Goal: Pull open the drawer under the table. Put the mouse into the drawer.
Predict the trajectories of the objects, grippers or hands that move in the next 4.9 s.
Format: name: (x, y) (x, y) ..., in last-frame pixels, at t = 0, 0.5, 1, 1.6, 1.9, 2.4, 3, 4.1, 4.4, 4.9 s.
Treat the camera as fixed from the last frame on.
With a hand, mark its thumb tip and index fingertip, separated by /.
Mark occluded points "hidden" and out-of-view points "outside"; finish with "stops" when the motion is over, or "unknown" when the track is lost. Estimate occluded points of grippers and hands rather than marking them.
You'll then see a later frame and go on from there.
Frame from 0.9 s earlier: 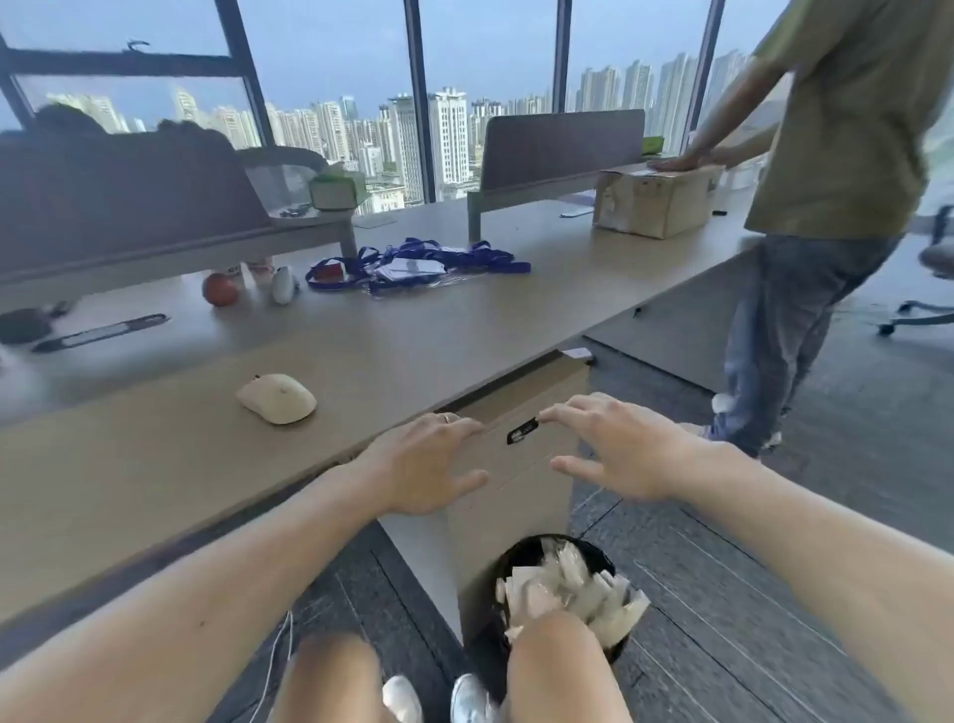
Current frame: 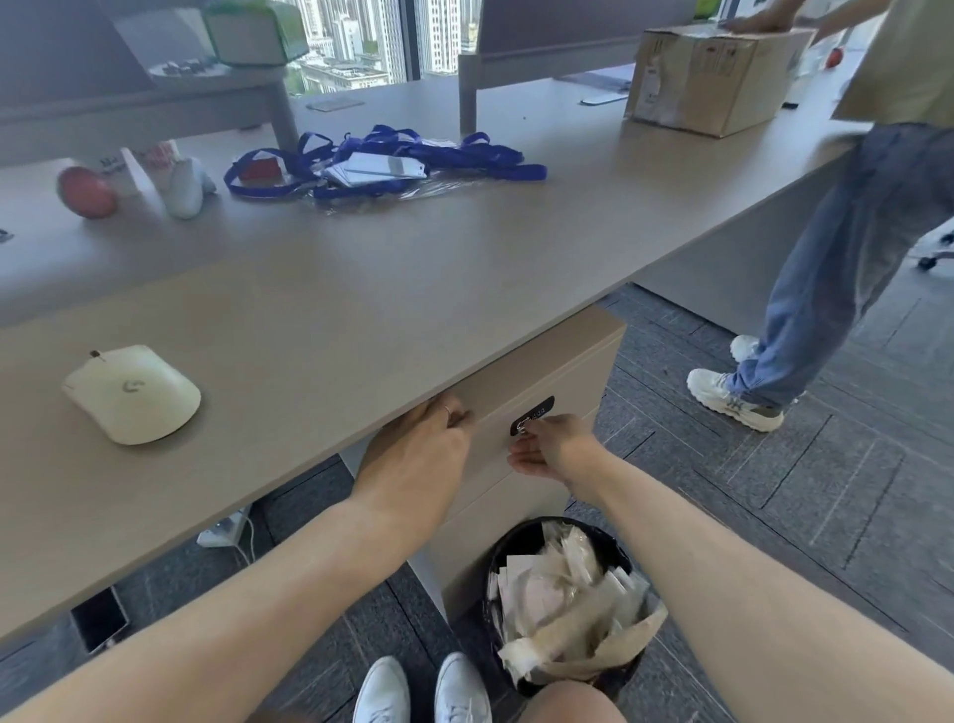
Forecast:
light wooden drawer with black lock: (531, 416) (564, 481) (615, 544) (617, 539) (587, 543) stops
white computer mouse: (134, 395) (134, 395) (134, 395) (134, 395) (134, 395) (134, 395) (65, 390) (620, 455) (581, 460) (557, 478)
left hand: (425, 456)/(475, 408) (428, 453)/(474, 416) (429, 502)/(463, 432) (439, 507)/(463, 439) (430, 478)/(443, 383) outside outside (474, 491)/(451, 422) (477, 472)/(471, 402) (436, 481)/(469, 402)
right hand: (527, 429)/(522, 444) (594, 486)/(583, 500) (696, 581)/(684, 596) (694, 572)/(690, 594) (693, 507)/(719, 500) (91, 445)/(130, 382) (65, 414)/(72, 340) (604, 468)/(601, 408) (587, 481)/(579, 439) (559, 491)/(550, 438)

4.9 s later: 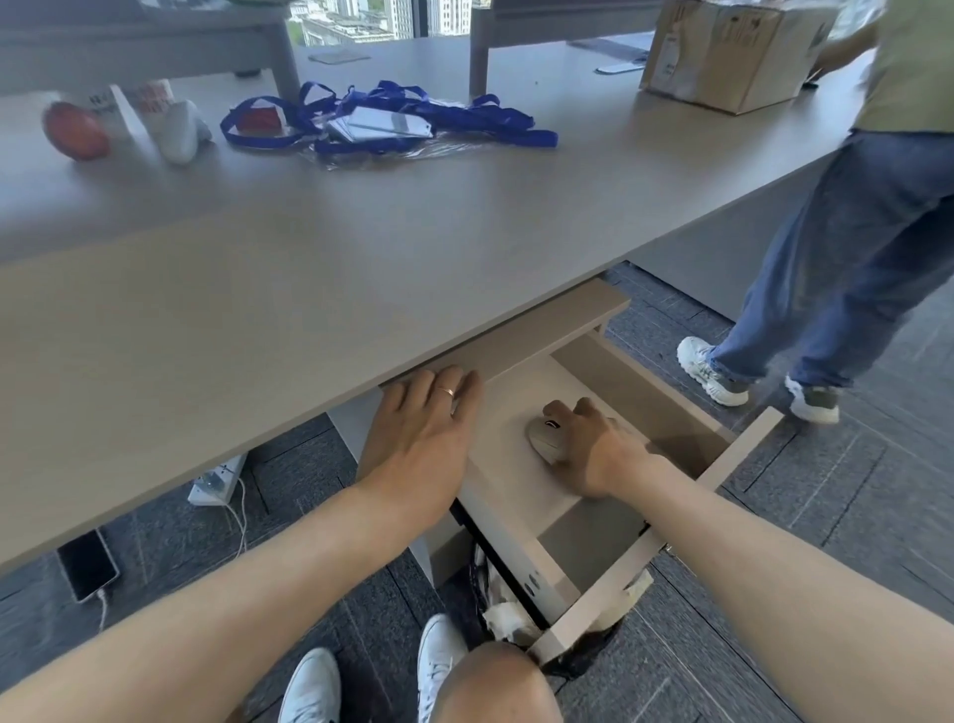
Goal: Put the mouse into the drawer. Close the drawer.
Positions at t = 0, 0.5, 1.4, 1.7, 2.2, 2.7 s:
light wooden drawer with black lock: (589, 534) (589, 534) (581, 487) (544, 449) (518, 404) (515, 401)
white computer mouse: (555, 444) (568, 466) (568, 466) (568, 466) hidden hidden
left hand: (432, 443)/(469, 367) (447, 439)/(471, 368) (439, 448)/(465, 383) (416, 439)/(468, 380) (428, 415)/(467, 377) (440, 417)/(468, 378)
right hand: (553, 461)/(547, 409) (565, 430)/(578, 376) (658, 445)/(672, 424) (603, 402)/(619, 389) (546, 377)/(565, 349) (538, 377)/(555, 342)

